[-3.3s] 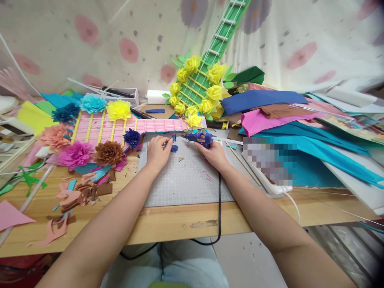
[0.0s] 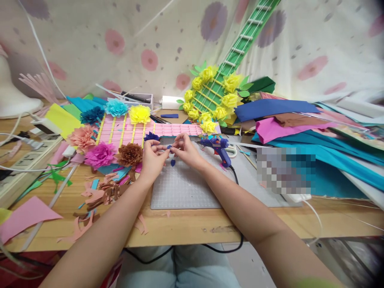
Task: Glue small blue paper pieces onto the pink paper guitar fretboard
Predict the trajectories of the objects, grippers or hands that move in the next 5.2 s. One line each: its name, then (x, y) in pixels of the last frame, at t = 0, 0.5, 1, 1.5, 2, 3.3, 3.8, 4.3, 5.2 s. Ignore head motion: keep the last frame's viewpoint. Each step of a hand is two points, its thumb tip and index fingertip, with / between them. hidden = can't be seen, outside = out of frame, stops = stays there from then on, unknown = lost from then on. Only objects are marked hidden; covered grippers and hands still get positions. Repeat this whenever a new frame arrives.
small blue paper petal: (169, 147) (170, 144) (166, 148) (158, 146) hidden (154, 146) hidden hidden hidden
left hand: (171, 149)/(158, 144) (164, 148)/(151, 129) (156, 142)/(151, 121) (153, 140)/(145, 121) (153, 140)/(144, 121) (152, 140)/(146, 125) (153, 139)/(147, 125) (173, 155)/(175, 145) (178, 158)/(175, 154)
right hand: (170, 149)/(177, 141) (171, 146)/(181, 140) (168, 150)/(175, 142) (159, 149)/(166, 138) unknown

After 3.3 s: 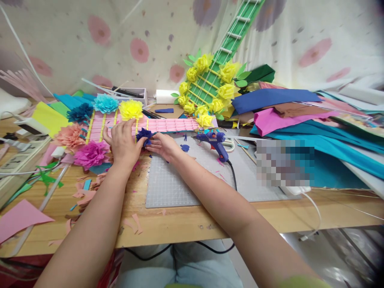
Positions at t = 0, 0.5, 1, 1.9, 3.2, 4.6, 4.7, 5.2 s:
blue hot glue gun: (215, 141) (215, 141) (215, 141) (213, 140) (204, 137) (203, 148) stops
small blue paper petal: (168, 160) (168, 160) (168, 160) (169, 153) (185, 149) (174, 150) stops
left hand: (145, 137)/(137, 122) (145, 136)/(138, 121) (168, 152)/(170, 142) (173, 155)/(170, 151) (191, 157)/(181, 134) (176, 152)/(167, 145) stops
right hand: (151, 137)/(150, 137) (155, 136)/(155, 136) (184, 143)/(187, 143) (209, 147)/(212, 143) (188, 151)/(195, 144) (196, 154)/(198, 155) stops

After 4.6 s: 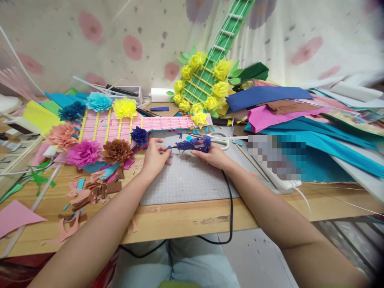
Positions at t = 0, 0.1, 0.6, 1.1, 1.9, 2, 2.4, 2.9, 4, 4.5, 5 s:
blue hot glue gun: (197, 145) (197, 144) (196, 145) (196, 145) (196, 145) (195, 144) (196, 144) (199, 142) (202, 139) stops
small blue paper petal: (169, 148) (170, 148) (169, 148) (170, 148) (170, 149) (170, 149) (170, 148) (169, 148) (125, 124) (142, 130) (146, 132)
left hand: (171, 150)/(162, 143) (172, 150)/(162, 143) (172, 150)/(162, 142) (172, 151)/(163, 142) (172, 151)/(163, 142) (172, 151)/(163, 142) (172, 151)/(163, 142) (172, 150)/(162, 142) (129, 126)/(114, 119) (141, 133)/(131, 119) unknown
right hand: (190, 151)/(193, 152) (190, 151)/(192, 152) (190, 151)/(192, 151) (189, 151)/(191, 150) (189, 151)/(191, 149) (189, 151)/(190, 149) (190, 151)/(190, 148) (192, 147)/(194, 147) (200, 167)/(213, 167) (143, 136)/(147, 131) (145, 134)/(151, 137)

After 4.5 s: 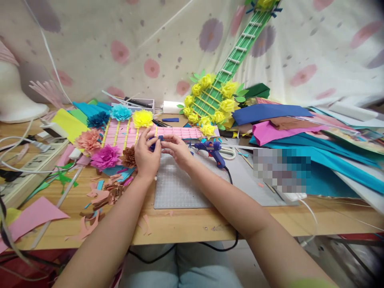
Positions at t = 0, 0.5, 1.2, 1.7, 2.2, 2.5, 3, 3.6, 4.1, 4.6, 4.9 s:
small blue paper petal: (160, 138) (163, 140) (169, 146) (161, 152) (158, 148) (158, 147) hidden hidden hidden hidden hidden
right hand: (160, 143)/(163, 139) (163, 142)/(166, 144) (168, 147)/(172, 144) (161, 151)/(167, 144) (160, 149)/(163, 141) (159, 147)/(162, 139) (160, 148)/(163, 137) (159, 145)/(166, 136) (198, 167)/(200, 166) (213, 160)/(223, 158) (204, 154)/(206, 149)

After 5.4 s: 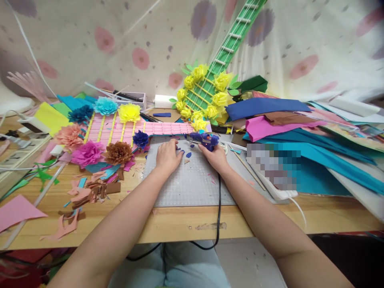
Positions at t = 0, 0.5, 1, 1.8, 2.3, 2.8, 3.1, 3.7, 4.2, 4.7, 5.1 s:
small blue paper petal: (182, 152) (182, 152) (182, 152) (182, 152) (182, 152) (179, 147) (179, 145) (179, 146) (180, 146) (180, 147) (179, 140)
left hand: (181, 151)/(179, 144) (177, 146)/(174, 134) (178, 144)/(172, 136) (176, 148)/(178, 142) (181, 154)/(179, 152) (178, 148)/(177, 146) (178, 148)/(178, 148) (178, 147)/(178, 148) (179, 148)/(179, 149) (179, 148)/(178, 149) (177, 142)/(177, 142)
right hand: (198, 145)/(202, 144) (199, 145)/(203, 150) (199, 147)/(201, 153) (204, 143)/(207, 148) (202, 144)/(207, 150) (201, 148)/(203, 148) (198, 153)/(197, 150) (198, 152)/(196, 150) (198, 152)/(197, 150) (200, 148)/(201, 151) (201, 143)/(203, 148)

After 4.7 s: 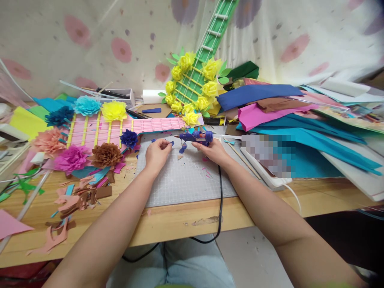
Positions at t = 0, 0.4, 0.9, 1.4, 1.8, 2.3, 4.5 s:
blue hot glue gun: (199, 138) (200, 133) (195, 135) (188, 141) (195, 133) (197, 130) (208, 137)
small blue paper petal: (172, 143) (170, 136) (108, 119) (109, 130) (114, 132) (109, 132) (111, 134)
left hand: (171, 144)/(171, 146) (168, 138)/(168, 138) (109, 121)/(107, 121) (111, 131)/(109, 132) (115, 132)/(111, 135) (110, 136)/(108, 137) (110, 136)/(96, 134)
right hand: (192, 143)/(194, 146) (193, 138)/(196, 142) (188, 140)/(194, 138) (190, 149)/(190, 139) (197, 142)/(195, 138) (198, 141)/(194, 134) (126, 148)/(129, 139)

